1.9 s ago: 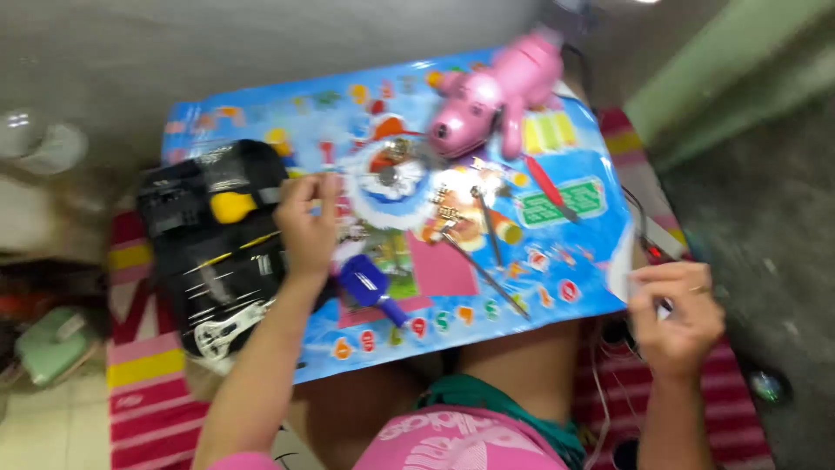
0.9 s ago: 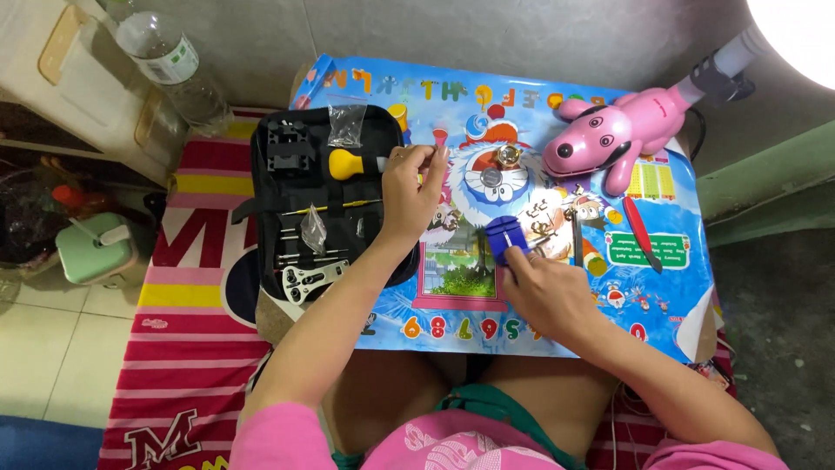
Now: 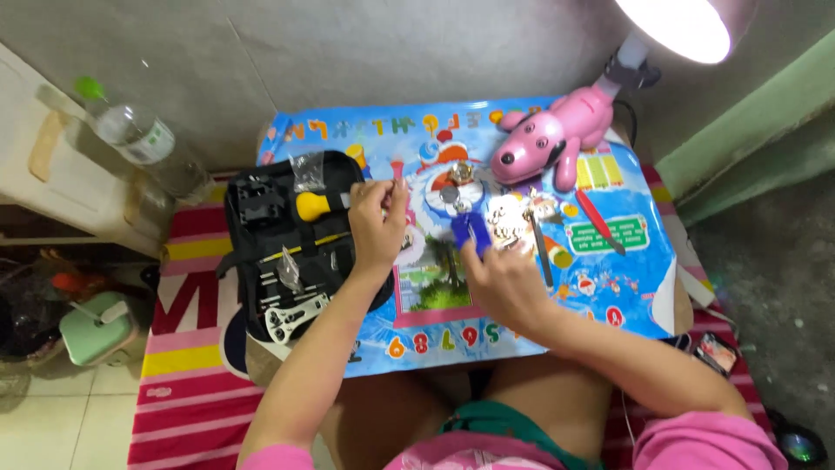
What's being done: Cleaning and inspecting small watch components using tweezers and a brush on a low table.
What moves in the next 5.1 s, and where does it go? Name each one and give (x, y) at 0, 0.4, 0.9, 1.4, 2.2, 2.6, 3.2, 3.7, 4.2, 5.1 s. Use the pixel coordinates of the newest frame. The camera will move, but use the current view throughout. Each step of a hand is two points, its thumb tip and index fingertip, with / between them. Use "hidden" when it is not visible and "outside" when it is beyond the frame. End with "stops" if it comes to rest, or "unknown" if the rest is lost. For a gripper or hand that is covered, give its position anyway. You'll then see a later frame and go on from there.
blue watch link remover: (472, 236) (450, 281) (450, 281) (450, 281) (450, 281) (450, 281) (450, 281) (450, 281) (453, 283) (459, 266)
small metal watch band link: hidden hidden (475, 224) (472, 224) (472, 224) (472, 224) (472, 224) (471, 225) (481, 226) (517, 215)
left hand: (402, 181)/(404, 199) (438, 195)/(438, 205) (447, 203)/(436, 222) (446, 199)/(427, 216) (412, 186)/(406, 212) (400, 177)/(400, 199) (427, 186)/(424, 208) (406, 188)/(412, 200) (455, 252)/(449, 234) (376, 177)/(374, 179)
right hand: (476, 268)/(470, 250) (480, 273)/(469, 257) (493, 221)/(493, 222) (537, 221)/(537, 223) (485, 235)/(471, 198) (464, 232)/(433, 222) (543, 172)/(540, 178) (481, 223)/(481, 216) (487, 222)/(487, 220) (524, 207)/(521, 204)

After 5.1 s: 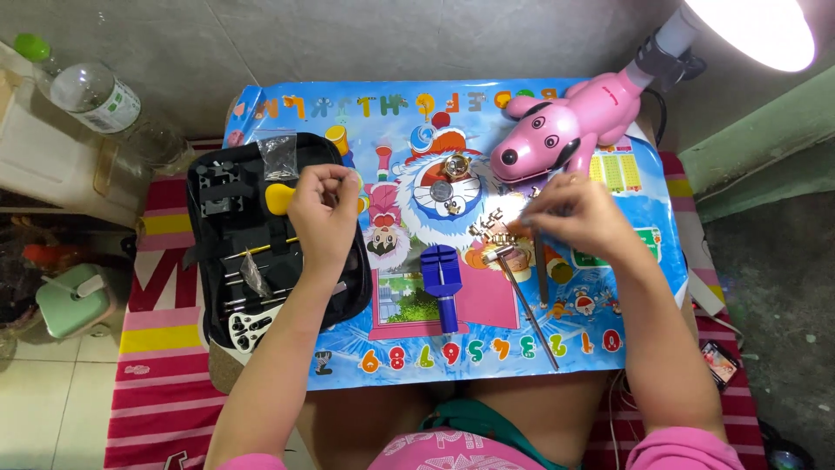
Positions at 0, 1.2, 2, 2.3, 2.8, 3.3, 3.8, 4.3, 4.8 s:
small metal hammer: (527, 308) (527, 308) (527, 308) (527, 308) (527, 308) (527, 308) (527, 308) (527, 308) (515, 294)
small metal watch band link: (514, 223) (447, 251) (450, 251) (451, 251) (452, 249) (457, 243) stops
left hand: (351, 175)/(349, 177) (425, 236)/(423, 233) (435, 266)/(438, 245) (420, 248)/(431, 219) (432, 225)/(439, 212) (449, 245)/(452, 230) (450, 247)/(453, 231) stops
right hand: (522, 218)/(518, 214) (454, 248)/(447, 252) (461, 249)/(456, 251) (460, 250)/(456, 250) (461, 251)/(456, 249) (464, 251)/(458, 249) (464, 252)/(459, 251) (490, 267)/(490, 256) (534, 324)/(533, 302)

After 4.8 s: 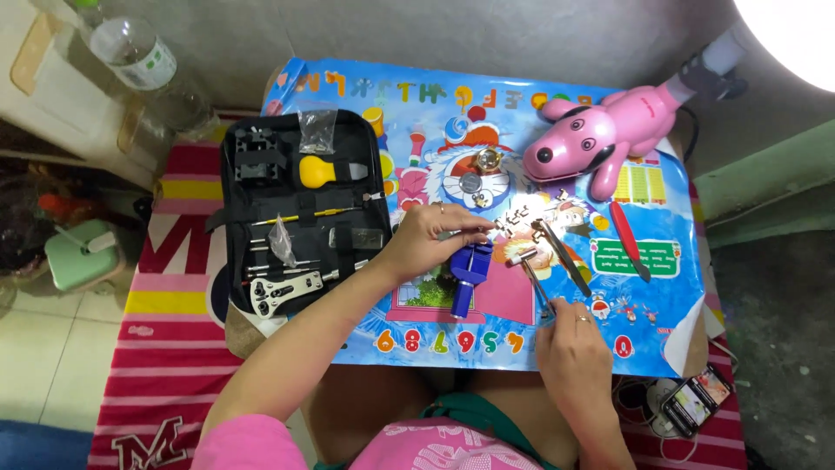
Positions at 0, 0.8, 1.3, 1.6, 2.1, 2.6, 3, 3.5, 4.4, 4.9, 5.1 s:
blue watch link remover: (467, 273) (467, 273) (467, 273) (467, 273) (467, 273) (467, 273) (467, 273) (466, 272) (469, 269) (473, 254) (487, 238)
small metal hammer: (539, 290) (517, 291) (507, 291) (505, 286) (507, 286) (519, 280) (509, 286) (551, 318) stops
small metal watch band link: (491, 234) (491, 231) (487, 232) (486, 230) (487, 231) (488, 230) (478, 215) (454, 186) hidden hidden hidden
left hand: (480, 240)/(491, 223) (482, 244)/(489, 229) (482, 244)/(489, 228) (481, 243)/(493, 226) (483, 246)/(489, 228) (482, 237)/(485, 224) (479, 222)/(480, 214) (454, 194)/(456, 199) (471, 219)/(471, 213) (463, 212)/(465, 209) (459, 209)/(462, 208)
right hand: (553, 322)/(554, 301) (529, 308)/(532, 286) (527, 306)/(528, 287) (525, 299)/(523, 281) (524, 300)/(523, 280) (529, 293)/(529, 277) (515, 277)/(516, 276) (476, 237)/(477, 239) (509, 215)/(507, 216) (460, 301)/(468, 293) (475, 280)/(480, 279)

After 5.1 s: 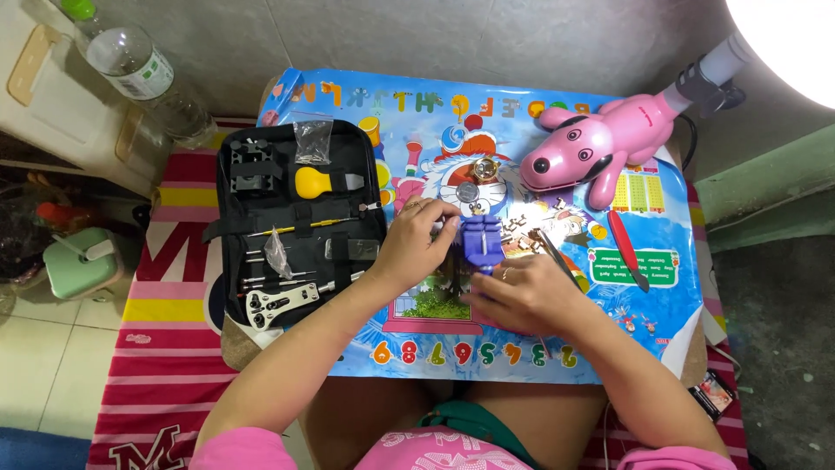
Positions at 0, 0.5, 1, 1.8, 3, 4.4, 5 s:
blue watch link remover: (483, 248) (506, 216) (492, 220) (491, 219) (442, 275) hidden (440, 294)
left hand: (455, 219)/(458, 218) (455, 239)/(462, 228) (462, 249)/(467, 230) (448, 215)/(446, 199) (470, 226)/(472, 211) (466, 241)/(512, 204) (488, 237)/(506, 204)
right hand: (470, 292)/(475, 291) (495, 256)/(493, 257) (493, 246)/(502, 257) (487, 262)/(467, 258) (572, 184)/(567, 180) (492, 241)/(495, 236) (501, 242)/(497, 241)

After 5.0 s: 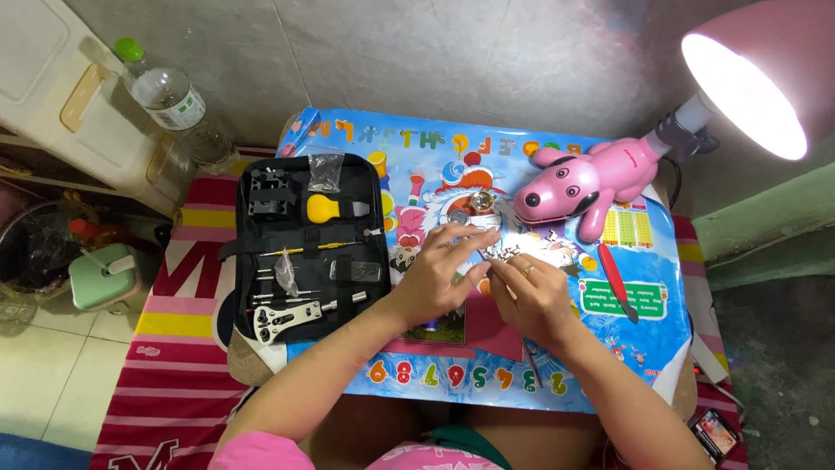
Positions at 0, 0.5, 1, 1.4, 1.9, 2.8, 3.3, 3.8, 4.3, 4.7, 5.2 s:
small metal hammer: (530, 359) (530, 359) (516, 338) (516, 333) (510, 330) (511, 337) (505, 447) (503, 461) (491, 441) (491, 444) (531, 443)
small metal watch band link: hidden hidden (472, 369) (460, 414) (446, 405) stops
left hand: (480, 263)/(497, 233) (478, 282)/(469, 278) (468, 374)/(466, 373) (455, 426)/(456, 420) (442, 420)/(440, 409) (442, 418)/(437, 415) (446, 421)/(440, 419) (443, 421)/(442, 418) (440, 419)/(438, 416) (442, 419)/(439, 418) (442, 419)/(438, 423)
right hand: (492, 268)/(488, 267) (572, 255)/(564, 254) (524, 359)/(527, 349) (525, 363)/(528, 352) (521, 359)/(525, 352) (536, 386)/(535, 367) outside outside outside outside outside

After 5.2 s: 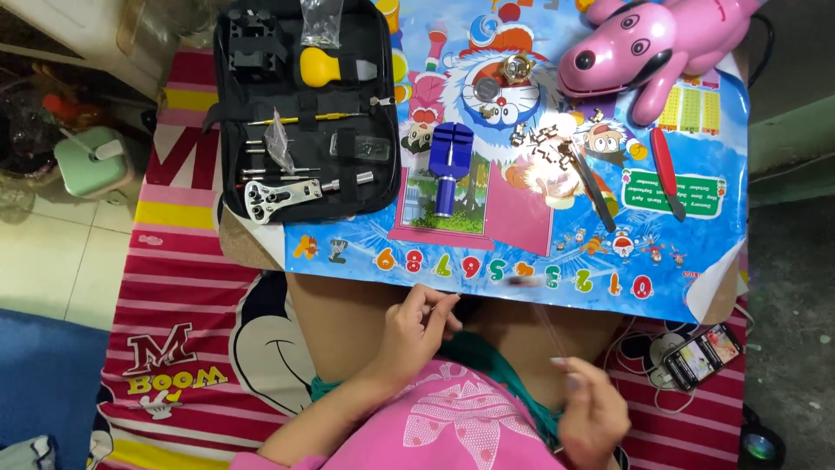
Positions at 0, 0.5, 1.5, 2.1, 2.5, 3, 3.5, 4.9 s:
small metal hammer: (548, 333) (594, 277) (519, 317) (525, 343) (522, 331) (525, 340) (501, 324) (598, 319)
small metal watch band link: (459, 295) (451, 274) (455, 291) (460, 289) (462, 290) (463, 288) (461, 285) (451, 298)
left hand: (455, 306)/(450, 310) (445, 280)/(454, 285) (451, 298)/(451, 302) (457, 304)/(460, 299) (459, 309)/(462, 295) (460, 305)/(464, 295) (458, 307)/(461, 297) (440, 296)/(450, 309)
right hand: (578, 374)/(562, 363) (598, 330)/(574, 324) (542, 365)/(527, 355) (555, 387)/(548, 371) (551, 380)/(549, 368) (547, 385)/(544, 368) (523, 371)/(523, 351) (569, 352)/(561, 342)

